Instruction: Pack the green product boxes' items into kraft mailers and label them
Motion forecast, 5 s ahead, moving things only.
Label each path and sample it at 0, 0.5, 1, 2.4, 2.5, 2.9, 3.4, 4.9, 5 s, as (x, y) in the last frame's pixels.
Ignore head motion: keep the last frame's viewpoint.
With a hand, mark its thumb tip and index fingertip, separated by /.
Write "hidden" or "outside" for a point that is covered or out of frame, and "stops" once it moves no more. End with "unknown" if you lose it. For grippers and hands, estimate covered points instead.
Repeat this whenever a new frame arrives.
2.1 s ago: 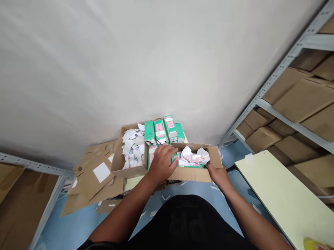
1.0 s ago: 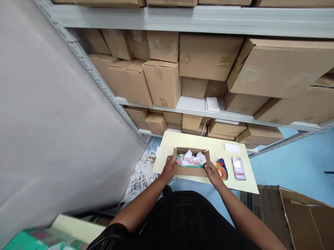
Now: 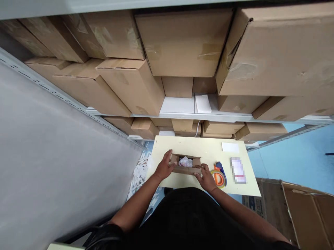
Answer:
small kraft cardboard mailer box: (186, 165) (185, 163) (185, 163) (176, 168) (176, 167) (176, 166) (176, 166) (183, 164) (183, 164)
blue and orange tape dispenser with yellowish roll: (219, 175) (219, 175) (217, 174) (183, 160) (183, 160) (182, 160) (185, 161) (194, 160) (202, 162)
left hand: (175, 163)/(173, 151) (176, 168)/(177, 161) (178, 166)/(183, 166) (177, 156)/(178, 160) (177, 155)/(177, 160) (173, 156)/(174, 160) (163, 157)/(166, 159) (179, 170)/(176, 155) (179, 170)/(176, 155)
right hand: (196, 172)/(196, 166) (196, 169)/(199, 163) (218, 175)/(221, 171) (188, 165)/(187, 154) (187, 165)/(186, 154) (186, 166)/(185, 154) (190, 167)/(187, 155) (205, 163)/(196, 153) (213, 164)/(203, 153)

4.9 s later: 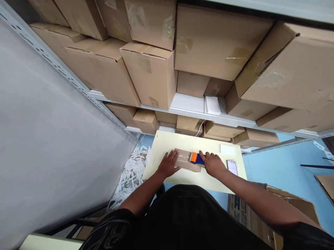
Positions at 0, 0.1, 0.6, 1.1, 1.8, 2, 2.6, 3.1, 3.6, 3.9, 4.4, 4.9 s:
blue and orange tape dispenser with yellowish roll: (197, 158) (205, 160) (217, 166) (213, 175) (211, 171) (211, 172) (215, 169) (211, 170) (213, 168) (210, 175) (218, 186) (218, 193)
right hand: (208, 162)/(200, 152) (215, 164)/(207, 153) (224, 172)/(217, 160) (211, 175)/(208, 165) (213, 172)/(214, 169) (215, 171)/(217, 165) (197, 154)/(198, 155) (213, 171)/(218, 167) (217, 172)/(219, 164) (212, 183)/(217, 171) (218, 192)/(219, 181) (217, 192)/(218, 188)

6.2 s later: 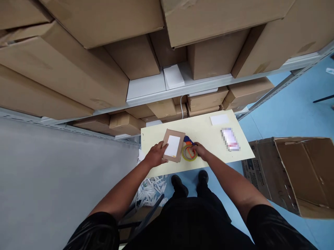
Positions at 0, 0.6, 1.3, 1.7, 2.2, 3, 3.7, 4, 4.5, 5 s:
small kraft cardboard mailer box: (173, 145) (173, 142) (174, 144) (176, 143) (174, 141) (170, 142) (172, 142) (174, 139) stops
blue and orange tape dispenser with yellowish roll: (189, 149) (191, 171) (196, 147) (194, 143) (192, 139) (190, 147) (186, 165) (191, 140) (193, 169) (183, 165)
left hand: (166, 161)/(168, 144) (180, 157)/(172, 140) (173, 156)/(169, 141) (178, 153)/(170, 141) (176, 158)/(173, 142) (179, 158)/(173, 145) (177, 152)/(166, 139) (177, 159)/(174, 145) (178, 154)/(173, 141) (178, 153)/(174, 141)
right hand: (190, 149)/(190, 145) (194, 171)/(192, 164) (199, 147)/(195, 144) unknown

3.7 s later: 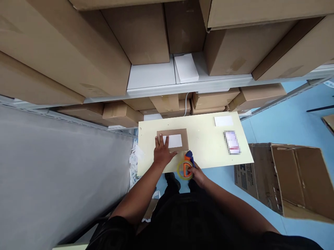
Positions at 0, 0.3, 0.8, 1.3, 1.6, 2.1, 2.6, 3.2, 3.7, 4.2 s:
blue and orange tape dispenser with yellowish roll: (186, 166) (194, 141) (193, 170) (183, 167) (198, 167) (211, 148) (213, 149) (211, 149) (193, 116) (154, 76)
left hand: (177, 152)/(167, 137) (177, 159)/(175, 144) (179, 154)/(175, 140) stops
right hand: (189, 168)/(187, 160) (196, 145)/(193, 139) (196, 171)/(194, 160) (181, 164)/(181, 161) (201, 168)/(200, 160) (214, 149)/(216, 148) (214, 152)/(217, 145) (215, 151)/(217, 149) (196, 119)/(200, 111) (153, 73)/(157, 67)

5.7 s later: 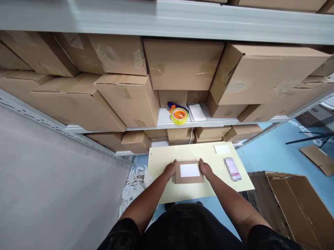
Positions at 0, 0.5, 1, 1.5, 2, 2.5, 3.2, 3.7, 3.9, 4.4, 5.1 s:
small kraft cardboard mailer box: (188, 172) (190, 168) (190, 167) (195, 166) (192, 167) stops
white adhesive label: (222, 149) (222, 149) (222, 149) (222, 149) (222, 149) (222, 149) (221, 145) (228, 146) (229, 146) (247, 155) (227, 150)
left hand: (176, 159)/(177, 166) (177, 171)/(177, 169) (177, 170)/(177, 169) (196, 156)/(196, 156) (222, 151)/(221, 149) (219, 149)/(219, 150) (219, 146)/(219, 146) (229, 145)/(228, 142) (230, 147)/(228, 142) (227, 149)/(227, 144) (225, 149)/(221, 154)
right hand: (200, 158)/(199, 167) (206, 169)/(202, 169) (208, 176)/(204, 177) (215, 173)/(212, 178) (232, 170)/(229, 172) (233, 170)/(230, 172) (230, 169)/(228, 172) (234, 144)/(234, 143) (237, 142)/(236, 144) (256, 151)/(256, 155) (239, 144)/(234, 148)

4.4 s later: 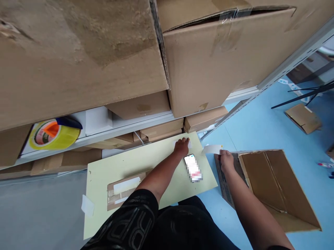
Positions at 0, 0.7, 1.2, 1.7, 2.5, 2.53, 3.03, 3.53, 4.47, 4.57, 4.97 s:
white adhesive label: (212, 149) (162, 171) (107, 207) (113, 205) (113, 200) (113, 201) (110, 215) (111, 213) (97, 215) (98, 211) (111, 198)
left hand: (187, 147)/(189, 139) (135, 190)/(140, 189) outside outside outside/(72, 248) (66, 249)/(72, 248) (80, 244)/(86, 241) (67, 249)/(75, 244) unknown
right hand: (219, 147)/(220, 152) (160, 176)/(161, 175) outside/(79, 231) (69, 249)/(88, 229) (85, 230)/(106, 209) (88, 227)/(110, 202) (80, 244)/(87, 245) (86, 226)/(92, 227) outside/(72, 248) outside/(78, 243) (92, 230)/(103, 220)

